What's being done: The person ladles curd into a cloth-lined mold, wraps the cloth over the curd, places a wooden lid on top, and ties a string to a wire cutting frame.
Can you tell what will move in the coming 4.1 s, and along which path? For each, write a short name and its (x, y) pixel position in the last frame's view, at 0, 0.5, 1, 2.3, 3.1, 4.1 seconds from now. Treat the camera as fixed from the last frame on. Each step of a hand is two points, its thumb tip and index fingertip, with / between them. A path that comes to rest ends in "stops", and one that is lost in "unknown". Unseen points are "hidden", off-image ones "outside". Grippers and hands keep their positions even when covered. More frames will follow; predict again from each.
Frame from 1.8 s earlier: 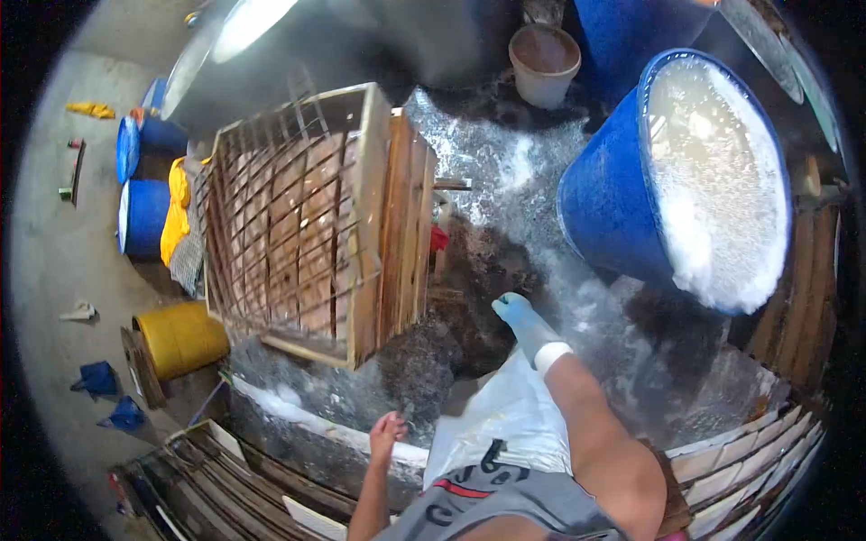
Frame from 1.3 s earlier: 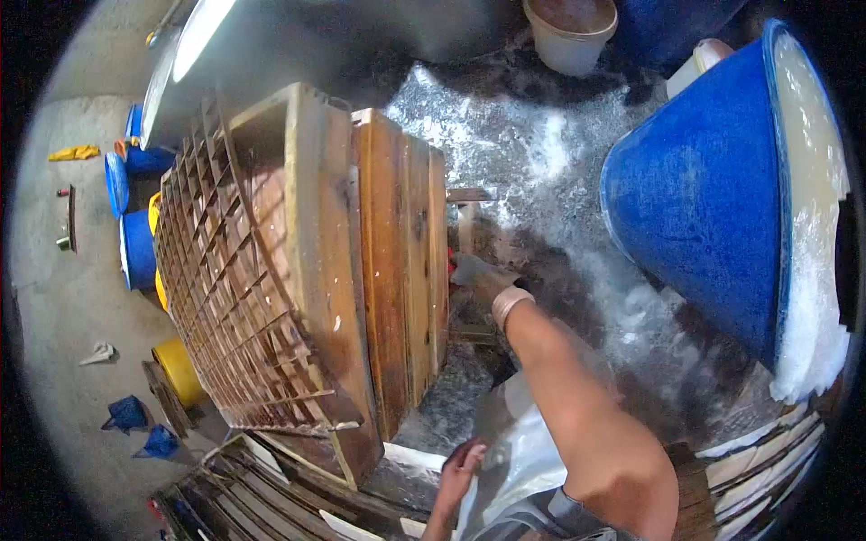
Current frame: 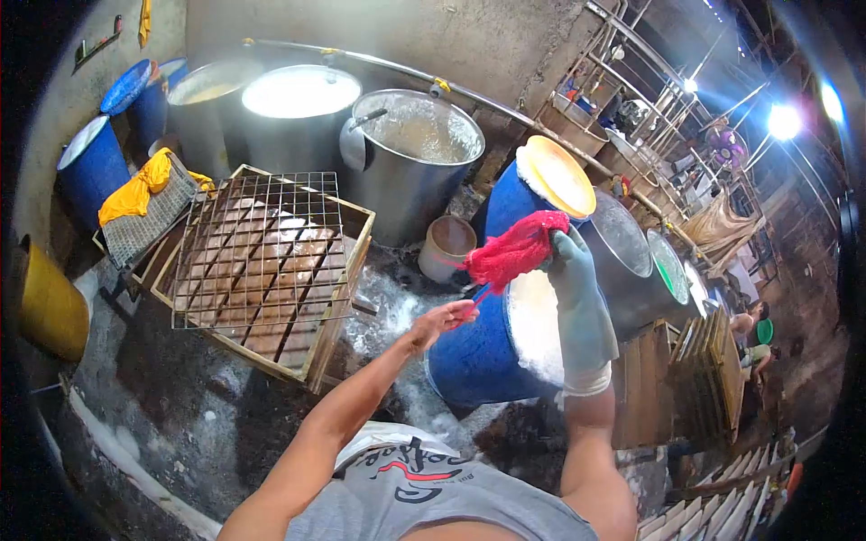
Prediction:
red frayed cloth: (514, 249) (517, 281) (561, 291) (521, 297) (391, 378) (476, 410)
thin red string: hidden (486, 370) (500, 324) (459, 304) hidden (109, 243)
left hand: (454, 305)/(473, 302) (468, 300)/(487, 311) (478, 326)/(481, 326) (451, 313)/(423, 321) (375, 255)/(363, 268) (81, 228)/(76, 234)
right hand: (556, 231)/(544, 218) (564, 259)/(555, 246) (596, 275)/(591, 259) (562, 276)/(556, 269) (392, 356)/(391, 348) (481, 401)/(481, 402)

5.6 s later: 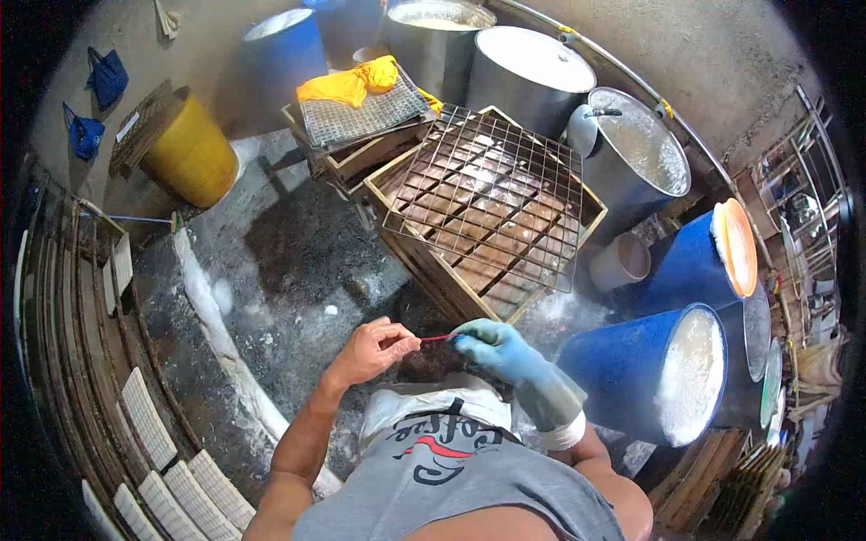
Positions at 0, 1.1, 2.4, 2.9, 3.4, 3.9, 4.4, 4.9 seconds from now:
thin red string: (434, 338) (415, 235) (415, 219) (422, 223) (421, 223) stops
left hand: (416, 344)/(414, 344) (410, 224)/(409, 231) (412, 210)/(411, 206) (412, 209)/(413, 210) (413, 216)/(422, 225) (413, 210)/(417, 211) stops
right hand: (459, 344)/(452, 339) (419, 247)/(422, 244) (416, 228)/(422, 231) (429, 234)/(434, 240) (424, 222)/(420, 225) stops

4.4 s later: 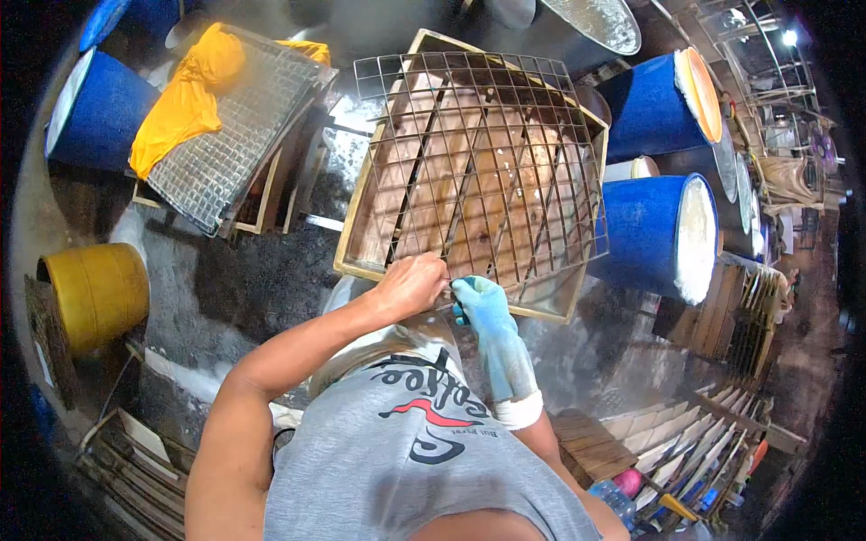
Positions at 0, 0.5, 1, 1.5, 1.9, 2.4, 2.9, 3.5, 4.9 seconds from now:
thin red string: (449, 283) (448, 280) (449, 279) (457, 282) (458, 279) (454, 275) (442, 277) (431, 275) (422, 267)
wire grid cutting frame: (483, 166) (463, 156) (457, 153) (454, 154) (453, 156) (454, 154) (446, 157) (440, 158) (439, 153)
left hand: (443, 284)/(438, 278) (440, 285)/(433, 280) (436, 286)/(431, 282) (431, 287)/(431, 283) (431, 287)/(431, 282) (427, 290)/(427, 282) (422, 285)/(412, 282) (409, 282)/(404, 275) (399, 273)/(399, 270)
right hand: (456, 283)/(454, 291) (455, 284)/(454, 288) (456, 284)/(455, 289) (471, 288)/(475, 285) (483, 272)/(484, 275) (482, 268)/(482, 275) (463, 282)/(474, 271) (458, 282)/(455, 264) (449, 272)/(450, 254)

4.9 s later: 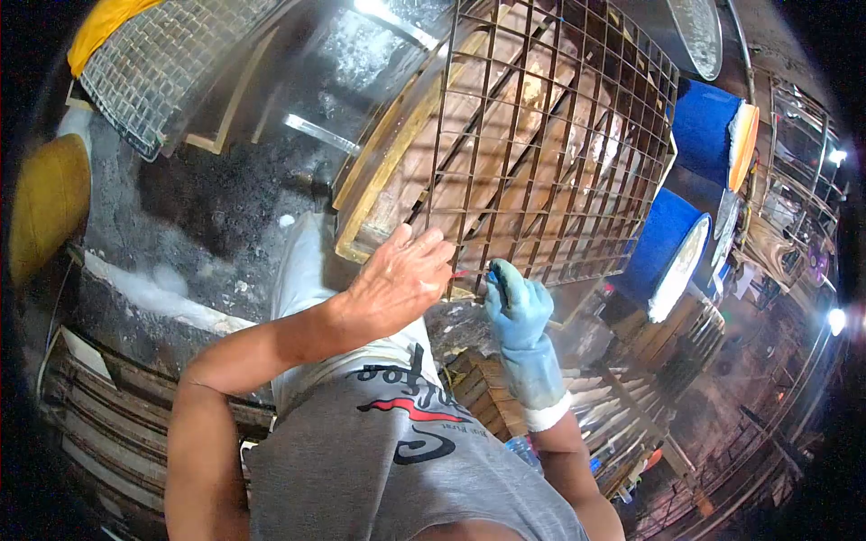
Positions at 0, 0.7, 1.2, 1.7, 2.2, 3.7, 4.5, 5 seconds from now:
thin red string: (464, 273) (486, 272) hidden hidden hidden (495, 299) (526, 317) (504, 297)
wire grid cutting frame: (555, 142) (557, 152) (554, 148) (565, 157) (575, 174) (600, 230) (627, 247) (608, 216)
left hand: (437, 282)/(436, 275) (466, 279)/(462, 272) (467, 288)/(468, 278) (473, 290)/(475, 286) (472, 286)/(478, 286) (485, 288)/(485, 283) (525, 323)/(533, 314) (519, 289)/(507, 278)
right hand: (490, 280)/(500, 262) (493, 280)/(502, 263) (474, 294)/(488, 278) (473, 291)/(483, 288) (481, 292)/(487, 296) (505, 319)/(495, 313) (529, 324)/(530, 297) (502, 308)/(494, 296)

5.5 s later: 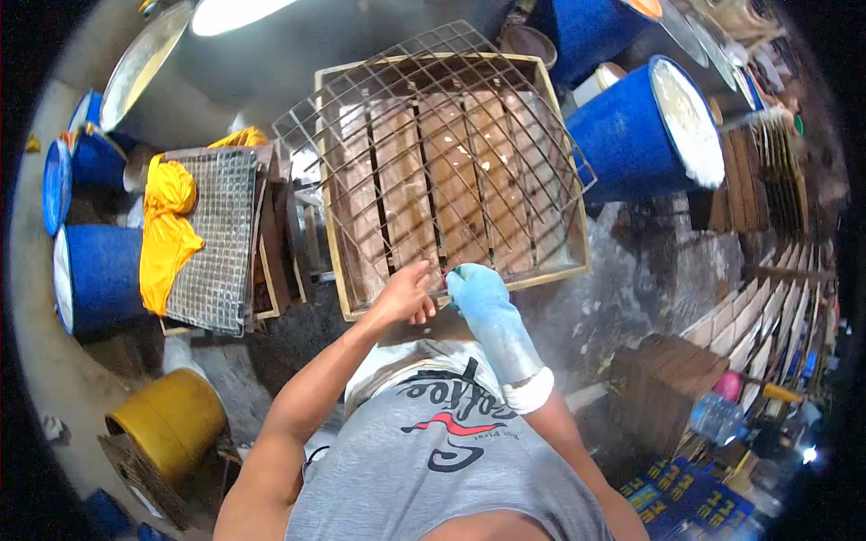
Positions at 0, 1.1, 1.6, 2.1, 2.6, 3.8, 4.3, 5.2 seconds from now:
thin red string: (440, 277) (441, 271) (441, 275) (442, 277) (440, 282) (456, 275) (447, 280) (455, 259)
left hand: (427, 276)/(426, 262) (439, 272)/(445, 272) (437, 270)/(443, 264) (435, 274)/(445, 276) (437, 273)/(443, 278) (434, 277)/(421, 280) (422, 264)/(426, 274) (431, 263)/(427, 270)
right hand: (451, 277)/(456, 285) (446, 278)/(446, 289) (445, 277)/(447, 289) (448, 280)/(448, 290) (446, 279)/(445, 288) (491, 272)/(489, 266) (471, 263)/(462, 263) (480, 242)/(477, 234)

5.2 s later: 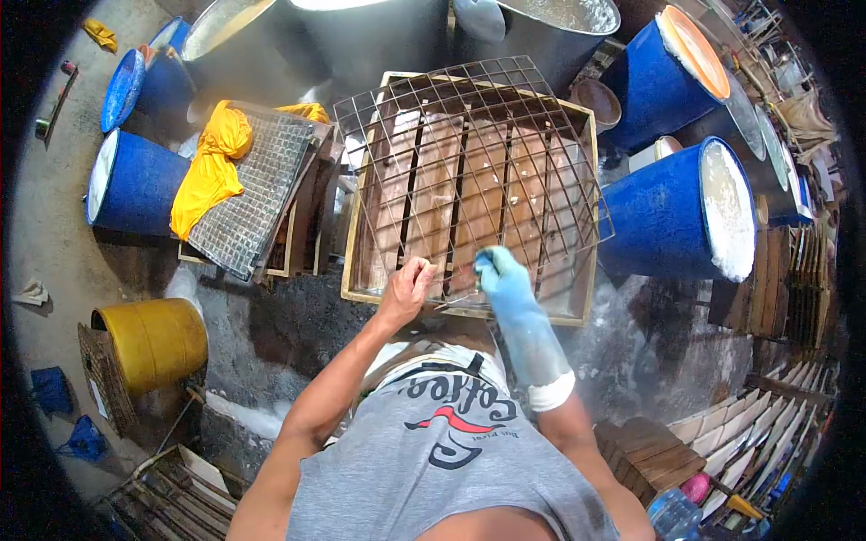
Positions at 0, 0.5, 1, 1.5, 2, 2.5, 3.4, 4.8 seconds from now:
thin red string: (455, 270) (465, 252) (480, 264) (429, 260) (395, 256) (377, 265) (434, 272) (428, 278)
left hand: (431, 266)/(426, 272) (453, 274)/(449, 271) (425, 242)/(427, 253) (419, 242)/(425, 249) (346, 217)/(355, 226) (274, 235)/(273, 237) (421, 268)/(416, 270) (421, 281)/(421, 280)
right hand: (483, 261)/(482, 254) (483, 225)/(477, 213) (542, 225)/(553, 208) (429, 280)/(433, 277) (440, 280)/(444, 274) (438, 274)/(441, 265) (450, 281)/(452, 271) (432, 271)/(429, 269)

